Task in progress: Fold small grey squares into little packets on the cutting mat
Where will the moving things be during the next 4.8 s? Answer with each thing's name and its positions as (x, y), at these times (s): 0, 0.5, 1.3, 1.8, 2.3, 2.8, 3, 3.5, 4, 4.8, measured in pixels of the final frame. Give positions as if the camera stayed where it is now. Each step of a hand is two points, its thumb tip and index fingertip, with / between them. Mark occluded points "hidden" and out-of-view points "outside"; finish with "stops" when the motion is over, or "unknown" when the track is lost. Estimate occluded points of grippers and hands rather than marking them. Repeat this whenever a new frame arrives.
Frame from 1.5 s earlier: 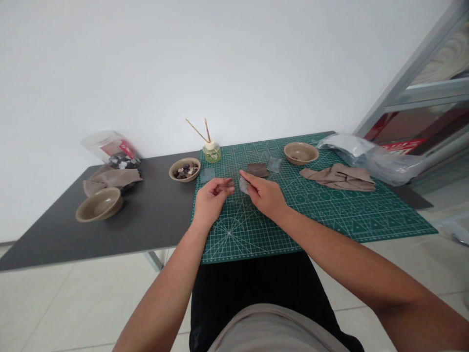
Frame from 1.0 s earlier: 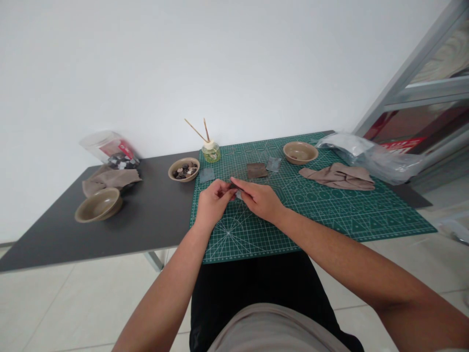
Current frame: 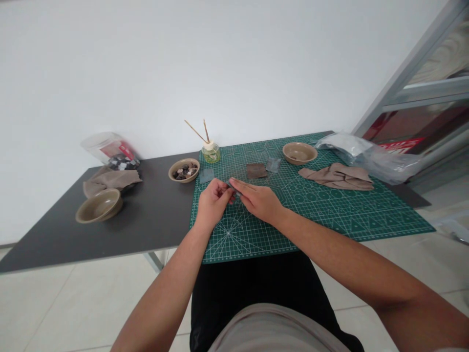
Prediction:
light grey square sheet: (233, 189) (230, 185) (230, 185) (234, 186) (232, 187) (242, 184) (241, 188) stops
right hand: (242, 194)/(227, 181) (242, 195)/(226, 182) (242, 195)/(226, 181) (243, 194)/(229, 180) (242, 195)/(229, 182) (247, 187)/(234, 181) (245, 190)/(231, 185) (243, 190)/(233, 186) (238, 191)/(236, 189) (237, 191)/(237, 191)

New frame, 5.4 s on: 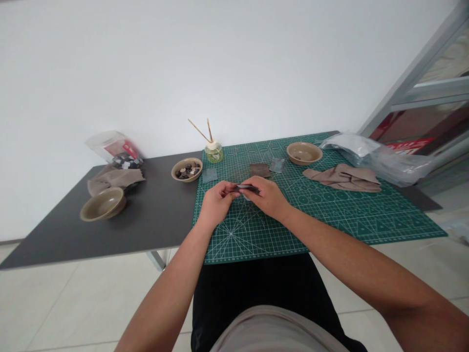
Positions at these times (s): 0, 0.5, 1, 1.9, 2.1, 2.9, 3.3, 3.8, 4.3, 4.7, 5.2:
light grey square sheet: (246, 188) (246, 188) (248, 189) (248, 188) (248, 190) (247, 189) (247, 189) (245, 189) (237, 197) (240, 201) (238, 203)
small dark brown piece: (235, 189) (235, 188) (236, 189) (235, 189) (236, 190) (236, 191) (237, 190) (222, 180) (225, 182) (236, 189) (238, 195)
left hand: (238, 194)/(238, 189) (238, 194)/(238, 189) (237, 194)/(240, 189) (238, 193)/(238, 191) (239, 194)/(238, 192) (238, 194)/(237, 195) (238, 195)/(238, 196) (227, 183)/(225, 180) (226, 187)/(223, 181) (235, 196)/(237, 191) (234, 207)/(238, 200)
right hand: (241, 190)/(240, 190) (241, 193)/(239, 190) (241, 193)/(241, 191) (243, 192)/(241, 189) (242, 192)/(243, 191) (242, 193)/(241, 190) (242, 193)/(240, 189) (248, 188)/(247, 175) (238, 189)/(234, 173) (236, 192)/(236, 189) (240, 202)/(235, 195)

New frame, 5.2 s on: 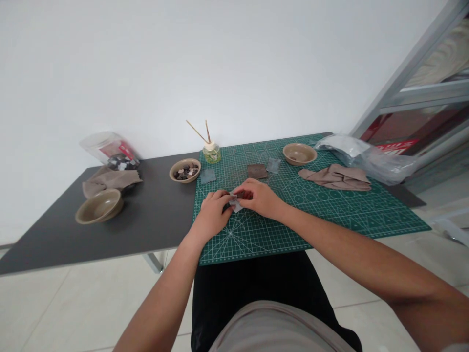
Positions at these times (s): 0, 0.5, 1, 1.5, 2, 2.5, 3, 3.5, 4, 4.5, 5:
small dark brown piece: (237, 196) (238, 201) (239, 202) (239, 199) (239, 203) (240, 204) (239, 202) (239, 205) (242, 201) stops
right hand: (238, 202)/(233, 195) (240, 207)/(238, 206) (239, 208)/(240, 208) (239, 207)/(241, 207) (239, 210)/(243, 209) (239, 208)/(242, 208) (239, 208)/(242, 208) (242, 212)/(243, 212) (241, 207)/(245, 206) stops

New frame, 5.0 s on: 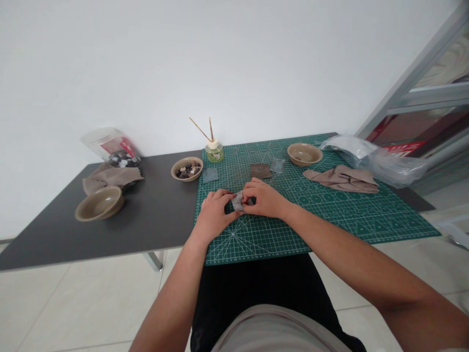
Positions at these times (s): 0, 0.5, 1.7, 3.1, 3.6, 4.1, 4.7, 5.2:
small dark brown piece: (244, 200) (244, 202) (237, 201) (261, 172) (265, 168) (268, 165) (267, 168) (264, 169)
blue-grey square sheet: (210, 174) (210, 174) (210, 174) (210, 174) (210, 174) (231, 174) stops
left hand: (240, 212)/(237, 198) (240, 212)/(236, 197) (240, 213)/(237, 198) (239, 212)/(237, 196) (240, 214)/(238, 191) (227, 175)/(227, 181) (222, 181)/(220, 172) (216, 175)/(216, 173)
right hand: (242, 207)/(246, 206) (242, 208)/(246, 208) (239, 207)/(240, 209) (259, 174)/(261, 169) (264, 170)/(266, 166) (267, 166)/(268, 164) (268, 168)/(264, 165) (265, 169)/(262, 168)

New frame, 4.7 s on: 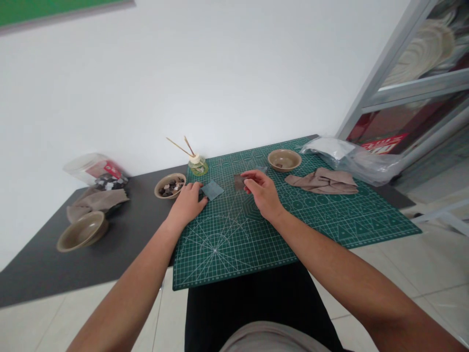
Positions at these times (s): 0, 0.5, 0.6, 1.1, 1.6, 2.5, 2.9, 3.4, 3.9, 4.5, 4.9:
light grey square sheet: hidden hidden hidden (211, 216) (223, 218) (226, 209) (226, 202) (218, 204) stops
small dark brown piece: (244, 180) (242, 181) (242, 181) (234, 192) (223, 208) (207, 203) (218, 203) hidden hidden hidden hidden
left hand: (206, 195)/(204, 186) (199, 190)/(201, 187) (198, 190)/(199, 192) (202, 213)/(199, 211) (216, 213)/(220, 210) (209, 205)/(208, 202) (223, 208)/(221, 208) (219, 210)/(216, 211) (219, 209)/(217, 211) (218, 209)/(214, 214) (217, 210)/(213, 214)
right hand: (244, 180)/(242, 177) (243, 182)/(240, 181) (243, 183)/(240, 181) (233, 195)/(233, 189) (226, 214)/(224, 209) (225, 208)/(227, 207) (225, 203)/(219, 198) (223, 214)/(210, 204) stops

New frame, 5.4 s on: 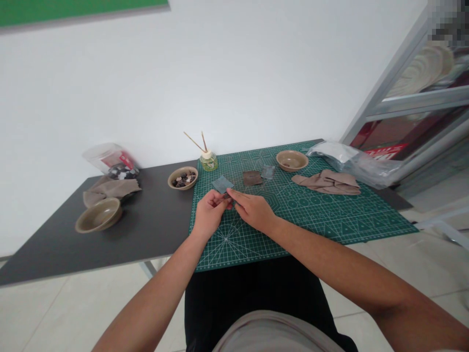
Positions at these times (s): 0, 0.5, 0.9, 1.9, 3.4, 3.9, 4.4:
left hand: (230, 199)/(223, 203) (229, 199)/(220, 201) (231, 199)/(225, 193) (229, 199)/(225, 200) stops

